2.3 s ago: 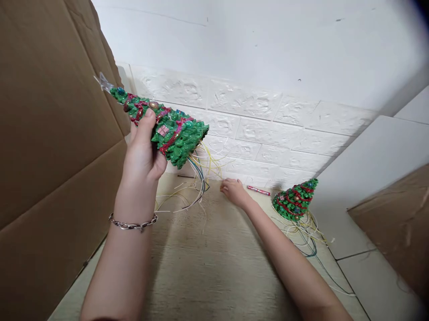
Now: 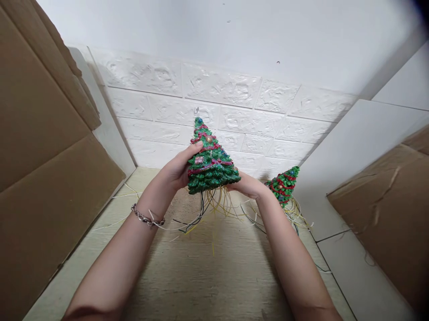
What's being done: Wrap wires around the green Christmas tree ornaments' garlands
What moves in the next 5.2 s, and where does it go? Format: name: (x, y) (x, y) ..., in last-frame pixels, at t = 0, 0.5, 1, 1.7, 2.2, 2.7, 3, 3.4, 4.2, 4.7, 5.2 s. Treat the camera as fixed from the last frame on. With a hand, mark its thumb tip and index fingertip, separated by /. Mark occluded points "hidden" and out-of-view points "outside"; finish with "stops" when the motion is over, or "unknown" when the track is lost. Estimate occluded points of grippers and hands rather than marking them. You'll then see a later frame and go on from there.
green Christmas tree ornament with clear star: (209, 164) (207, 163) (205, 163) (198, 158) (195, 158) (195, 158) (195, 159) (199, 163) (194, 159) (191, 156) (202, 163)
yellow and white wire pair: hidden hidden (239, 215) (231, 205) (234, 174) (228, 175) (224, 183) hidden hidden (223, 183) (232, 163)
left hand: (205, 141)/(214, 147) (205, 146)/(211, 153) (197, 138)/(206, 144) (190, 134)/(195, 141) (190, 137)/(197, 139) (191, 140)/(197, 141) (192, 140)/(196, 142) (197, 145)/(206, 146) (191, 141)/(196, 143) (186, 138)/(192, 140) (212, 154)/(210, 153)
right hand: (222, 185)/(219, 179) (216, 183)/(218, 181) (209, 186)/(214, 185) (210, 195)/(212, 198) (234, 176)/(232, 180) (224, 173)/(227, 180) (222, 179)/(225, 182) (220, 167)/(211, 172) (219, 175)/(218, 177) (222, 185)/(222, 188) (220, 169)/(225, 177)

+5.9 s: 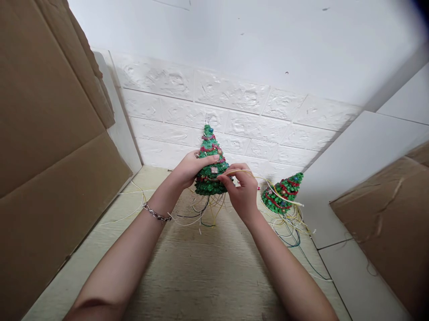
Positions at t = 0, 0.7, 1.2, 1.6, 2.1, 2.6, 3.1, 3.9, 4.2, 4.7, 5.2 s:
green Christmas tree ornament with clear star: (211, 166) (210, 165) (208, 162) (205, 160) (208, 162) (211, 164) (203, 158) (206, 159) stops
yellow and white wire pair: (261, 181) (247, 204) (240, 180) (245, 204) (231, 205) (233, 205) (232, 184) (219, 175) (219, 174) hidden hidden
left hand: (223, 157)/(221, 156) (221, 155)/(218, 156) (219, 154)/(215, 152) (217, 153)/(213, 152) (218, 152)/(214, 150) (223, 158)/(221, 155) (212, 148)/(209, 146) (218, 152)/(211, 149) (216, 150)/(211, 147) stops
right hand: (219, 174)/(221, 179) (215, 183)/(217, 184) (217, 179)/(216, 180) (221, 184)/(213, 181) (214, 182)/(223, 156) (214, 181)/(211, 161) (216, 181)/(217, 185) (220, 180)/(216, 179) (220, 179)/(214, 178) (219, 175)/(216, 173) (234, 163)/(230, 157)

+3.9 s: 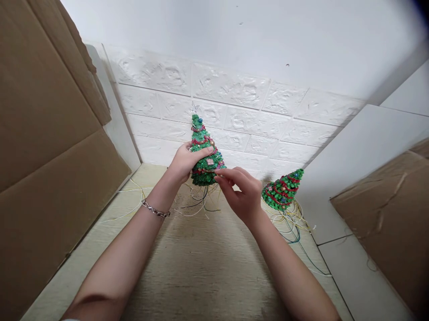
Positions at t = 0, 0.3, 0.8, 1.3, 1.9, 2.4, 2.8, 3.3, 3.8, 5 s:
green Christmas tree ornament with clear star: (204, 156) (204, 155) (205, 156) (207, 155) (199, 157) (199, 157) (170, 130) (94, 104) (139, 126) (204, 158)
yellow and white wire pair: hidden hidden hidden hidden hidden hidden hidden hidden (206, 177) (258, 174)
left hand: (216, 149)/(210, 145) (215, 146)/(210, 143) (216, 147)/(212, 144) (214, 145)/(211, 143) (194, 148)/(198, 136) (197, 147)/(199, 139) (180, 122)/(162, 114) (95, 94)/(74, 87) (131, 102)/(123, 103) (214, 148)/(201, 141)
right hand: (219, 177)/(214, 175) (219, 176)/(213, 174) (217, 172)/(215, 169) (233, 160)/(229, 153) (217, 182)/(219, 167) (216, 178)/(219, 161) (221, 174)/(219, 164) (190, 183)/(190, 186) (193, 172)/(187, 174) (225, 167)/(227, 169)

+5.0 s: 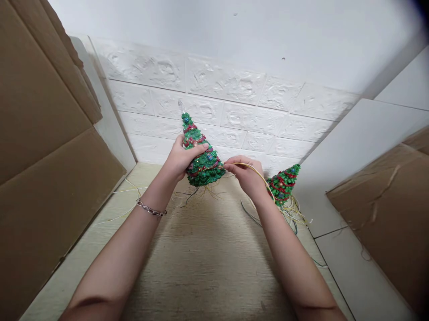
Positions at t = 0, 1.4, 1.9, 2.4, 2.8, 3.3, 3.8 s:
yellow and white wire pair: (255, 170) (254, 180) (251, 184) (248, 183) (251, 182) (251, 180) hidden
left hand: (211, 146)/(197, 138) (213, 147)/(200, 138) (212, 147)/(199, 139) (218, 149)/(205, 142) (212, 145)/(200, 140) stops
right hand: (222, 164)/(224, 166) (219, 168)/(218, 171) (215, 167)/(216, 176) (225, 168)/(217, 146) (224, 166)/(215, 147) (232, 164)/(228, 141) unknown

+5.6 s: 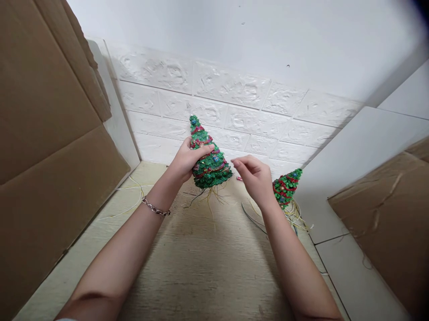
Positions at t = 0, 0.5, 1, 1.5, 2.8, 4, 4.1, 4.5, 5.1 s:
green Christmas tree ornament with clear star: (207, 158) (202, 155) (200, 159) (199, 158) (193, 160) (203, 154) (203, 154) (200, 157) (196, 163)
left hand: (216, 146)/(205, 141) (210, 140)/(200, 138) (195, 140)/(201, 132) (188, 137)/(201, 136) (182, 132)/(193, 133) (191, 136)/(194, 124) (191, 135)/(195, 125) (196, 133)/(194, 131) (189, 133)/(192, 131)
right hand: (231, 163)/(227, 167) (227, 177)/(216, 161) (225, 182)/(218, 170) (220, 184)/(217, 177) (227, 180)/(229, 178) (227, 173)/(227, 172) (227, 173)/(227, 174) (219, 178)/(222, 184) (194, 200)/(202, 208)

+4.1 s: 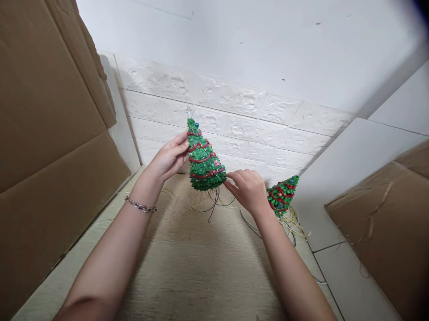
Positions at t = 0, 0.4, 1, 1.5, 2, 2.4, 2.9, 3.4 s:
green Christmas tree ornament with clear star: (203, 160) (200, 164) (196, 169) (173, 168) (175, 152) (174, 159) (172, 159) (156, 160)
left hand: (192, 143)/(196, 133) (197, 140)/(195, 138) (191, 141)/(193, 138) (156, 132)/(177, 123) (168, 126)/(161, 124) (179, 140)/(174, 133) (180, 141)/(172, 134) (160, 143)/(150, 137)
right hand: (226, 179)/(226, 180) (218, 184)/(221, 190) (194, 206)/(201, 213) (182, 217)/(199, 213) (178, 185)/(173, 183) (167, 192)/(173, 193) (166, 188)/(170, 190) (162, 197)/(165, 197)

